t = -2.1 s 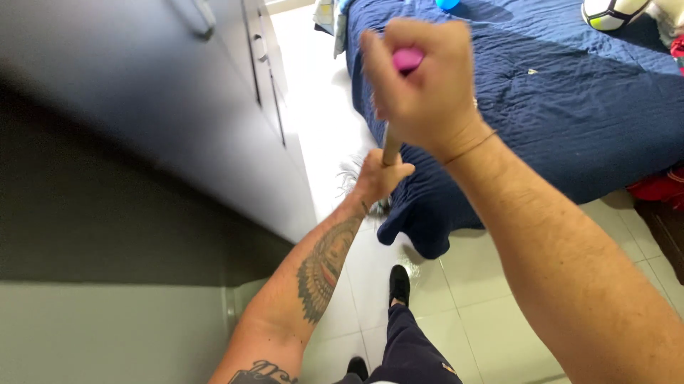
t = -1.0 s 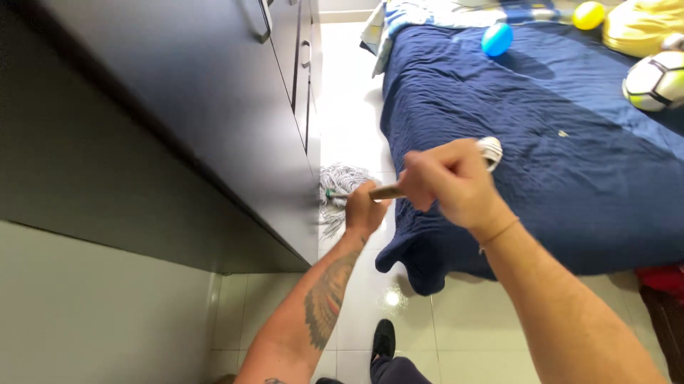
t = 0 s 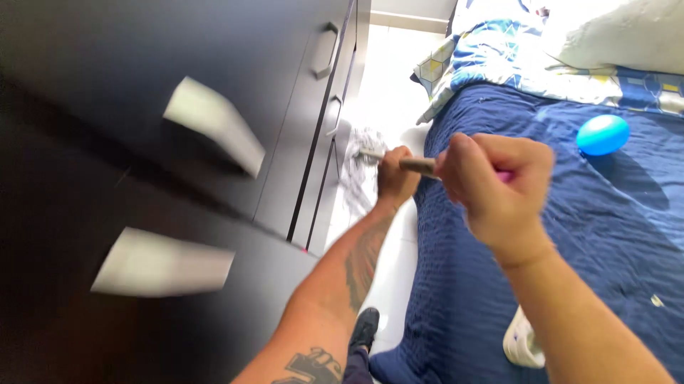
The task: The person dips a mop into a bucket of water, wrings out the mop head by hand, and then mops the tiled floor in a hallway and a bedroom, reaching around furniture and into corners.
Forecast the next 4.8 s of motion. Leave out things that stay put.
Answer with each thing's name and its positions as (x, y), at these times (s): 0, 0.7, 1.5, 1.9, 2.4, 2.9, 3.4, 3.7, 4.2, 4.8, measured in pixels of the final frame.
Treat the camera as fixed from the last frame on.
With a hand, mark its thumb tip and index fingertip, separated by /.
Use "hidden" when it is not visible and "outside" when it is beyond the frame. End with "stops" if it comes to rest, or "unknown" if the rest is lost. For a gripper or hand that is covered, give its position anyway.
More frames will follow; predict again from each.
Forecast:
string mop with wooden handle: (402, 163) (412, 160) outside (378, 231) (394, 128) (409, 32) outside outside outside outside
left hand: (417, 158)/(411, 164) (422, 165)/(417, 156) (390, 306)/(392, 320) (387, 191)/(388, 198) (415, 145)/(401, 139) (406, 69)/(401, 57) outside outside outside outside
right hand: (460, 135)/(462, 189) (502, 68)/(482, 123) outside (361, 245)/(401, 281) (393, 145)/(410, 163) (390, 32)/(405, 51) outside outside outside outside

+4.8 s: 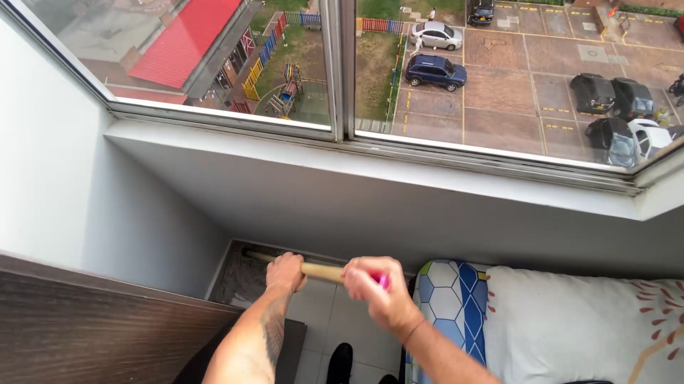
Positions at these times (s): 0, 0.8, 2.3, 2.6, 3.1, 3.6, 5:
string mop with wooden handle: (303, 269) (398, 280) outside outside outside outside hidden
left hand: (304, 274)/(301, 266) (414, 295)/(403, 295) (416, 365)/(399, 365) (380, 365)/(361, 364) outside outside outside
right hand: (357, 268)/(365, 290) (489, 226)/(511, 287) outside outside outside unknown

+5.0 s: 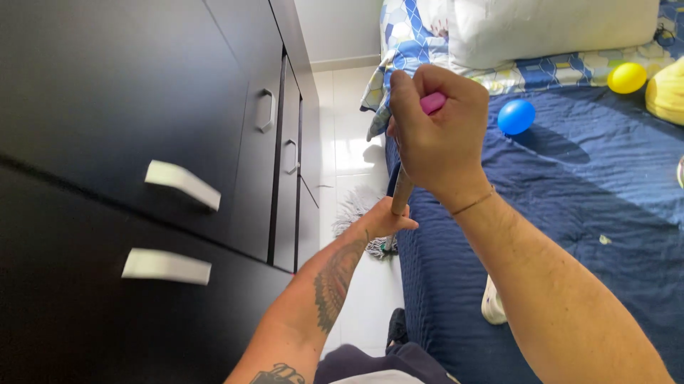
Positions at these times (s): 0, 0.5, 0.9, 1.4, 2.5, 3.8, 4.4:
string mop with wooden handle: (398, 209) (355, 304) outside outside outside outside outside
left hand: (415, 225)/(404, 224) (373, 277)/(368, 281) (401, 363)/(393, 369) outside outside outside outside
right hand: (395, 72)/(409, 119) (370, 262)/(394, 310) outside outside unknown

